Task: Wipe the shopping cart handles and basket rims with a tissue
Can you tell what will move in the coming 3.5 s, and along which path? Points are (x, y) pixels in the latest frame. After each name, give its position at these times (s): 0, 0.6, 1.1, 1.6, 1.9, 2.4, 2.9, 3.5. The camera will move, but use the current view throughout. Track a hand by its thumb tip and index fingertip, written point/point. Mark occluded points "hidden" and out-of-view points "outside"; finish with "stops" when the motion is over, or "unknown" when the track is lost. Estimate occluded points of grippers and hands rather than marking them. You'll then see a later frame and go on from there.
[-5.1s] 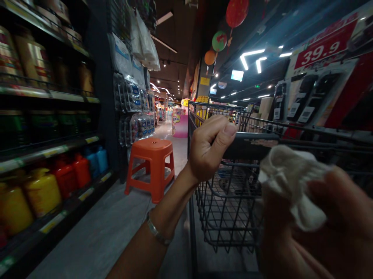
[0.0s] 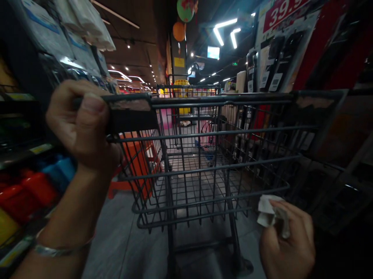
dark metal shopping cart: (201, 151) (198, 127) (192, 125) (176, 122) (174, 120) (177, 120) (188, 130) (206, 134)
white tissue: (272, 214) (185, 175) (200, 181) (302, 154) (271, 149) (154, 157) (216, 152) (309, 148)
left hand: (103, 101)/(105, 106) (96, 99)/(111, 121) (97, 97)/(113, 116) (94, 101)/(110, 114) (91, 102)/(108, 112) (91, 105)/(107, 112) (94, 111)/(108, 115) (99, 102)/(102, 106)
right hand: (272, 222)/(265, 206) (195, 184)/(178, 166) (220, 186)/(196, 173) (285, 161)/(286, 139) (256, 161)/(273, 139) (163, 169)/(165, 131) (218, 162)/(210, 145) (303, 152)/(314, 142)

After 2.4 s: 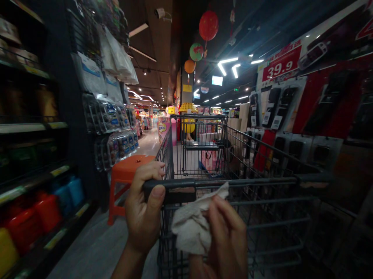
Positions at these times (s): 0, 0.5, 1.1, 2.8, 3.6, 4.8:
dark metal shopping cart: (214, 194) (218, 195) (229, 193) hidden (210, 186) (192, 185)
white tissue: (195, 222) (241, 216) (318, 214) (308, 219) (243, 221) (263, 223)
right hand: (198, 228)/(207, 205) (242, 224)/(236, 211) (313, 215)/(321, 209) (302, 216)/(318, 206) (252, 229)/(242, 220) (260, 223)/(261, 230)

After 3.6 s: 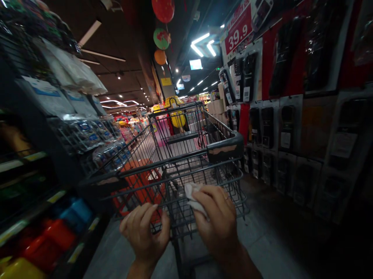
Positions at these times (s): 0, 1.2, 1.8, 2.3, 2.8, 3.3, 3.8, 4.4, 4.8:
dark metal shopping cart: (178, 174) (165, 178) (160, 175) (154, 176) (144, 190) (139, 196) (141, 193) (139, 191) (142, 187)
white tissue: (194, 198) (216, 193) (187, 191) (184, 186) (162, 194) (169, 184) (158, 161) (183, 150) (175, 190)
left hand: (161, 210)/(157, 206) (134, 218)/(122, 209) (150, 213)/(149, 204) (139, 223)/(140, 210) (126, 248)/(129, 227) (122, 265)/(124, 243) (123, 260)/(125, 238) (124, 254)/(126, 234) (126, 249)/(127, 227)
right hand: (203, 201)/(192, 197) (216, 194)/(213, 200) (191, 190)/(184, 191) (185, 188)/(181, 181) (169, 203)/(156, 197) (174, 188)/(163, 185) (168, 165)/(155, 156) (186, 153)/(180, 146) (180, 193)/(168, 185)

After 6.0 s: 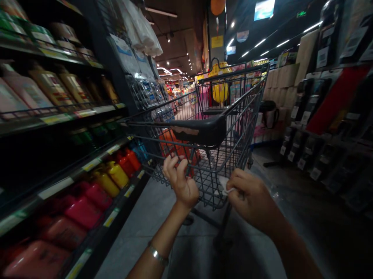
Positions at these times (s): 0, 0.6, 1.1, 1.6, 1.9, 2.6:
dark metal shopping cart: (201, 132) (197, 135) stops
white tissue: (226, 186) (219, 190) (226, 208) (227, 204) (205, 215) (245, 200)
left hand: (186, 178)/(189, 160) (191, 177)/(193, 162) (190, 178)/(192, 161) (190, 179)/(192, 162) (187, 183)/(187, 164) (216, 209)/(224, 194)
right hand: (235, 188)/(230, 196) (224, 190)/(215, 194) (229, 211)/(220, 213) (232, 210)/(227, 203) (213, 230)/(201, 225) (244, 208)/(242, 203)

